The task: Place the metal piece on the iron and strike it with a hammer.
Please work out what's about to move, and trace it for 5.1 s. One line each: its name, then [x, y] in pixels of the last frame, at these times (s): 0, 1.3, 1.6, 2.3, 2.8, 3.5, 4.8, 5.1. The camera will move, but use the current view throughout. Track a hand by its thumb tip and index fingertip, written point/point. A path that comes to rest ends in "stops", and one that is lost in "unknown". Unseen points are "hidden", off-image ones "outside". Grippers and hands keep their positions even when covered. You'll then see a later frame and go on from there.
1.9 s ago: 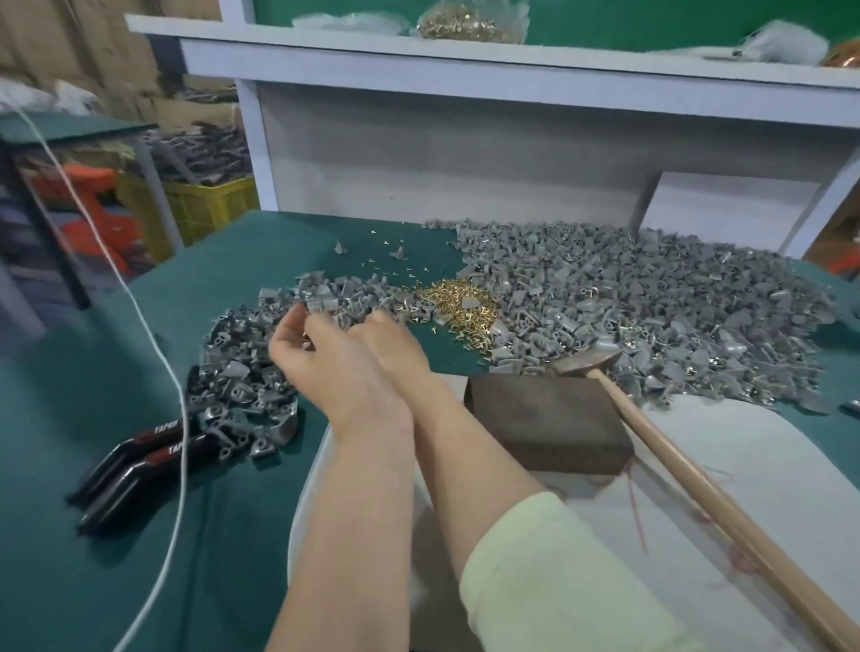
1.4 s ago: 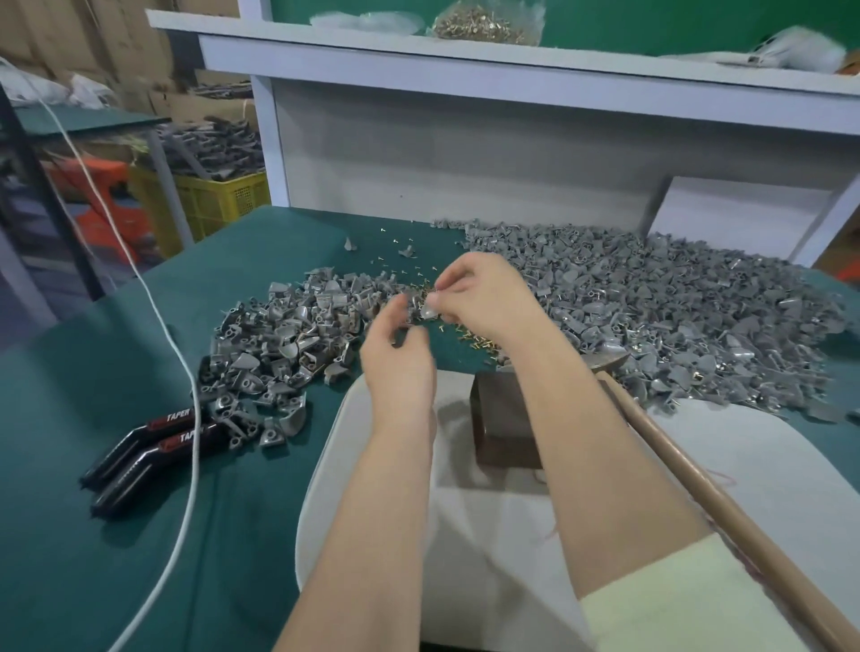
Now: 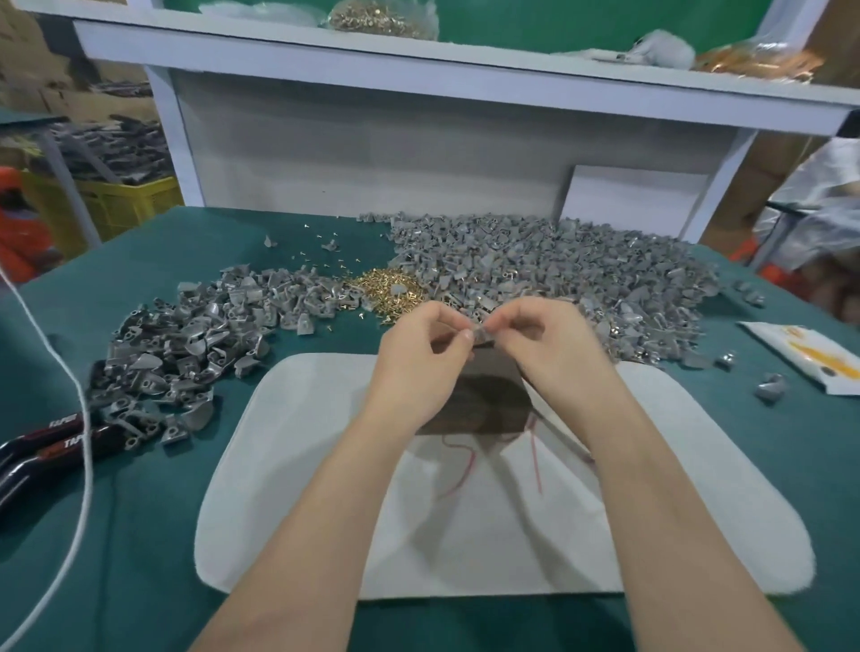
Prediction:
small gray metal piece: [480, 335] [463, 352] [471, 333] [469, 360] [463, 359] [462, 359] [458, 356] [455, 351]
left hand: [469, 331]/[473, 330] [464, 366]/[464, 366] [464, 345]/[475, 345] [465, 366]/[462, 350] [455, 367]/[460, 365] [458, 368]/[460, 367] [448, 363]/[450, 363] [441, 367]/[447, 365]
right hand: [495, 335]/[481, 333] [483, 359]/[462, 336] [479, 340]/[469, 316] [483, 345]/[481, 351] [473, 355]/[465, 356] [470, 353]/[464, 356] [474, 346]/[458, 336] [471, 344]/[452, 332]

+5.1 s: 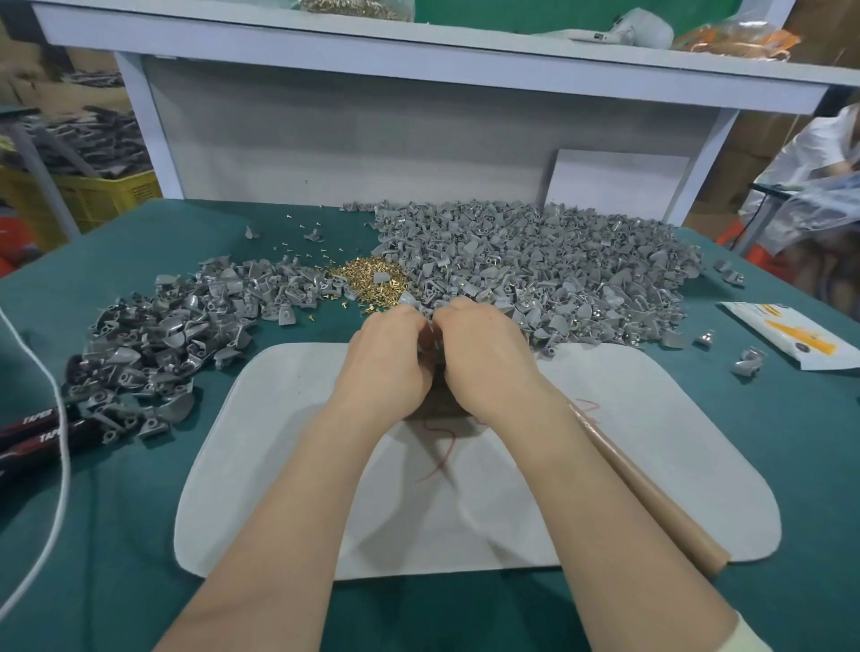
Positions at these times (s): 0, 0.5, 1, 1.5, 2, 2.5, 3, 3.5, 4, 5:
wooden-handled hammer: [607, 449] [607, 449] [607, 449] [516, 339] [509, 335] [511, 309] [513, 301] [515, 345] [589, 432] [589, 432]
right hand: [449, 329]/[430, 317] [451, 335]/[438, 331] [438, 335]/[438, 339] [511, 352]/[523, 362] [485, 329]/[447, 277] [490, 309]/[463, 252] [500, 306]/[475, 248] [505, 329]/[505, 343] [430, 337]/[433, 339] [443, 329]/[440, 332]

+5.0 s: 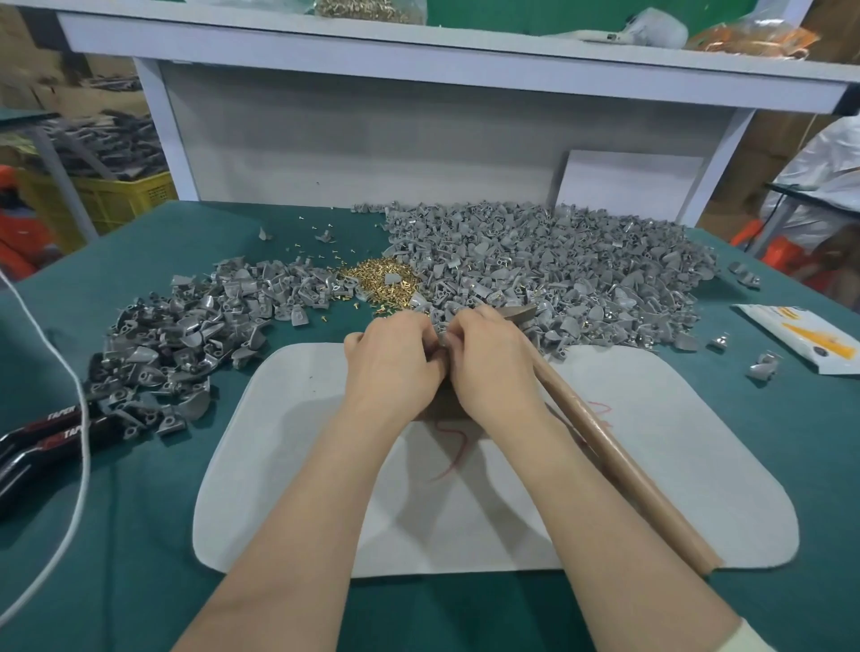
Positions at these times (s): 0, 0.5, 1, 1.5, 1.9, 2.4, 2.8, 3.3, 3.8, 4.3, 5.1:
wooden-handled hammer: [597, 436] [597, 436] [597, 436] [597, 436] [597, 436] [589, 426] [534, 313] [528, 309] [521, 341] [526, 330] [524, 362]
left hand: [438, 340]/[434, 347] [437, 342]/[437, 343] [439, 340]/[439, 344] [436, 343]/[438, 346] [437, 344]/[439, 349] [437, 350]/[438, 354] [426, 341]/[429, 345] [425, 342]/[419, 354] [424, 341]/[418, 349] [424, 341]/[423, 351] [430, 326]/[429, 326]
right hand: [454, 330]/[451, 333] [449, 332]/[445, 335] [459, 331]/[446, 326] [452, 327]/[450, 337] [451, 329]/[450, 339] [530, 381]/[552, 395] [531, 327]/[511, 289] [524, 327]/[500, 279] [512, 349]/[482, 305] [521, 333]/[494, 291] [435, 335]/[426, 330]

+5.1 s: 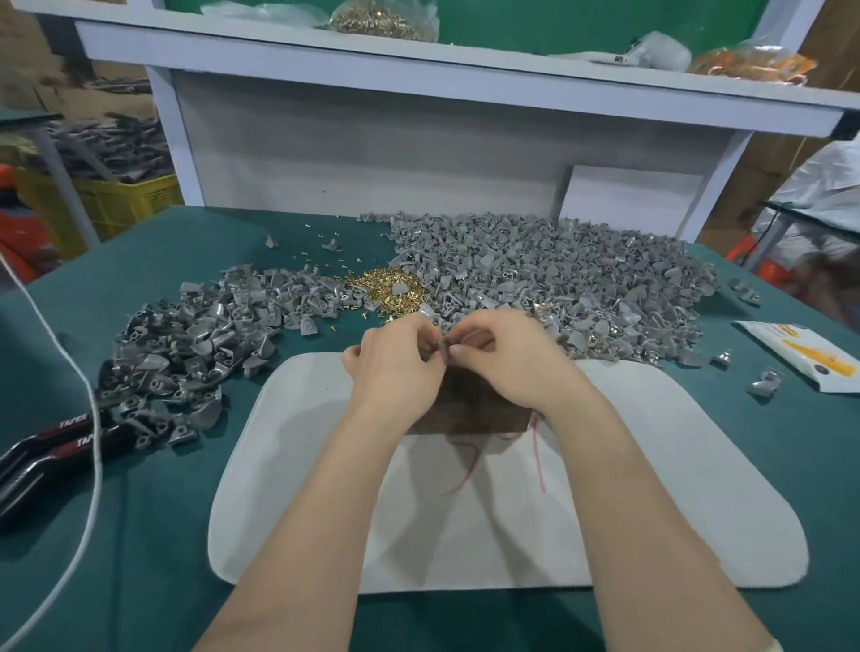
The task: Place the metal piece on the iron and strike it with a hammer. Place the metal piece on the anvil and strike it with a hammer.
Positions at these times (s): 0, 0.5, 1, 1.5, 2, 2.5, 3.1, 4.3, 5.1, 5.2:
wooden-handled hammer: [548, 381] [549, 405] stops
small gray metal piece: hidden hidden [335, 283] [370, 283] [381, 281] [475, 331] [467, 357] stops
left hand: [441, 338]/[441, 338] [338, 287]/[330, 263] [329, 292]/[314, 260] [362, 291]/[364, 279] [371, 289]/[366, 280] [466, 335]/[464, 334] [465, 366]/[469, 362] stops
right hand: [447, 347]/[438, 342] [361, 296]/[358, 281] [333, 285]/[336, 287] [407, 284]/[404, 282] [407, 332]/[405, 329] [486, 296]/[482, 294] [486, 355]/[462, 341] [474, 356]/[465, 355] [471, 350]/[471, 354] [473, 349]/[473, 354]

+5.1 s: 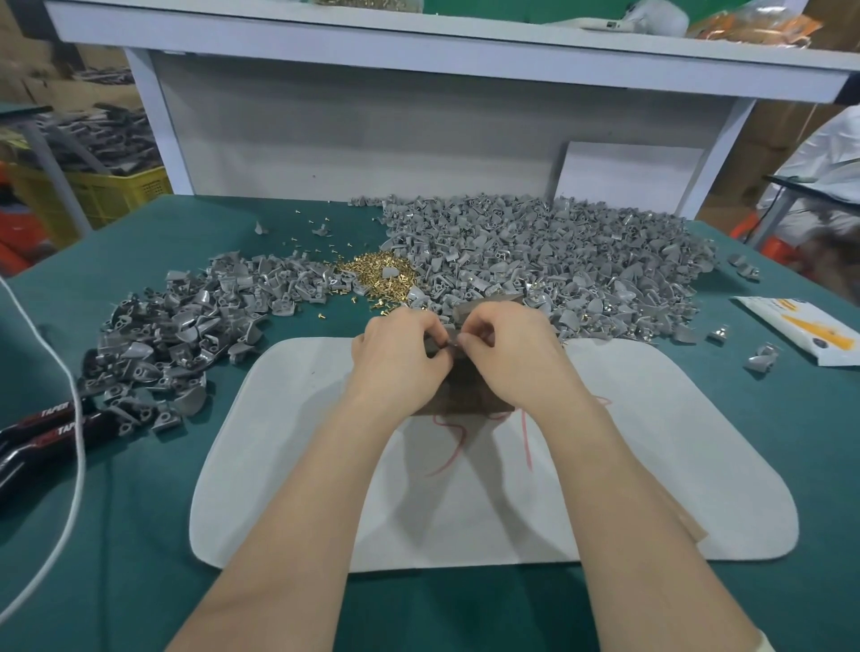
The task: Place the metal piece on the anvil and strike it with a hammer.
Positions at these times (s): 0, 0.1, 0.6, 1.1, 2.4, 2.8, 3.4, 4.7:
right hand: [459, 331]/[459, 335] [461, 330]/[461, 336] [459, 333]/[455, 341] [487, 316]/[470, 317] [469, 328]/[453, 319] [467, 331]/[439, 319] [468, 322]/[455, 308] [457, 334]/[452, 333]

